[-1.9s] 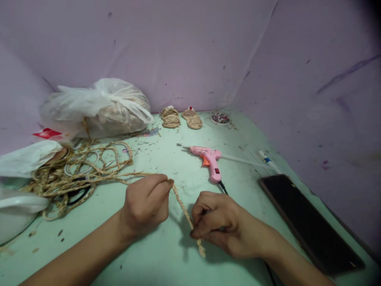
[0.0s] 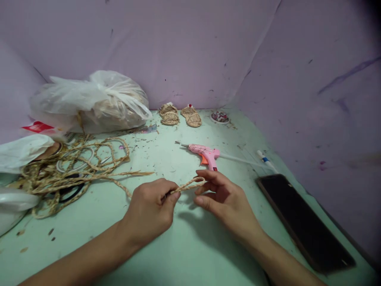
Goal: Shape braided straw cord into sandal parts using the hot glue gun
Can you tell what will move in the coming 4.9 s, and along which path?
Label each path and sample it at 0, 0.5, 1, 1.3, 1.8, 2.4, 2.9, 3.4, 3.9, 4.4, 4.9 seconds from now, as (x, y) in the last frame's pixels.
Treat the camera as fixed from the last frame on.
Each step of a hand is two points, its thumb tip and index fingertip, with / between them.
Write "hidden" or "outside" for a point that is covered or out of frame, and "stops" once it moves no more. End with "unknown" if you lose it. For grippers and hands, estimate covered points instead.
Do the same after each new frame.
braided straw cord: (187, 186) (184, 191) (183, 194) (183, 195) (183, 199) (185, 202) (186, 202) (179, 205) (179, 204) (187, 203) (180, 203)
left hand: (176, 193)/(178, 197) (172, 199)/(177, 195) (173, 201)/(175, 202) (173, 204)/(173, 205) (161, 199)/(163, 203) (164, 205)/(166, 209) (162, 207)/(169, 209) (169, 207)/(169, 212) (172, 206)/(172, 205) (169, 209)/(173, 210) (173, 204)/(179, 203)
right hand: (195, 199)/(196, 174) (201, 185)/(194, 183) (198, 188)/(192, 187) (197, 190)/(189, 187) (199, 198)/(192, 188) (203, 202)/(199, 203) (205, 199)/(198, 198) (192, 203)/(183, 203) (193, 204)/(183, 205) (199, 201)/(191, 195) (190, 204)/(181, 205)

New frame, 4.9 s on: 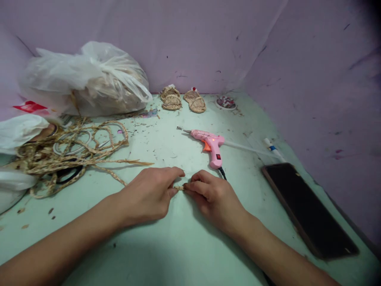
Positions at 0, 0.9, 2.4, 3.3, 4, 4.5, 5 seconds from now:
braided straw cord: (180, 188) (178, 188) (188, 183) (177, 177) (177, 180) (184, 192) (171, 189)
left hand: (173, 189)/(179, 188) (167, 190)/(166, 197) (171, 187)/(170, 195) (167, 182)/(165, 184) (167, 182)/(165, 184) (175, 191)/(180, 195) (151, 187)/(153, 193)
right hand: (190, 190)/(181, 190) (193, 191)/(183, 192) (229, 162)/(224, 158) (216, 174)/(207, 170) (215, 173)/(208, 169) (192, 191)/(189, 198) (195, 187)/(192, 196)

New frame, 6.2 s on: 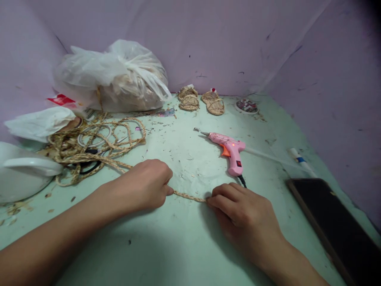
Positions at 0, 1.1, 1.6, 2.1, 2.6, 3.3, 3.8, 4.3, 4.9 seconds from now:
braided straw cord: (188, 197) (171, 189) (171, 189) (165, 194) (198, 202) (199, 193) (195, 193) (201, 194) (205, 192)
left hand: (173, 190)/(159, 192) (126, 175)/(132, 177) (122, 177)/(129, 180) (117, 179)/(119, 179) (200, 203)/(198, 207) (183, 190)/(182, 198) (188, 192)/(186, 200) (190, 192)/(191, 199) (187, 189)/(188, 196)
right hand: (216, 199)/(209, 206) (222, 201)/(214, 207) (222, 200)/(215, 208) (209, 203)/(202, 207) (206, 205)/(202, 173) (216, 196)/(206, 196) (207, 195)/(197, 193) (216, 191)/(210, 182) (226, 155)/(234, 162)

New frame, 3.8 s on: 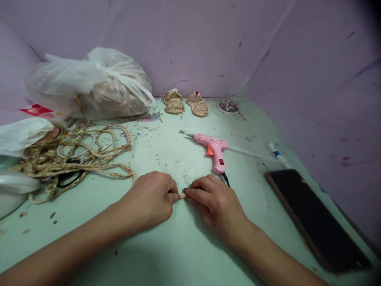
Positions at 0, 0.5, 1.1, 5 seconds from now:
braided straw cord: (182, 195) (187, 195) (192, 193) (184, 182)
left hand: (175, 195)/(174, 203) (176, 195)/(178, 201) (173, 192)/(175, 199) (169, 184)/(172, 191)
right hand: (193, 195)/(184, 195) (200, 191)/(194, 183) (210, 156)/(218, 161) unknown

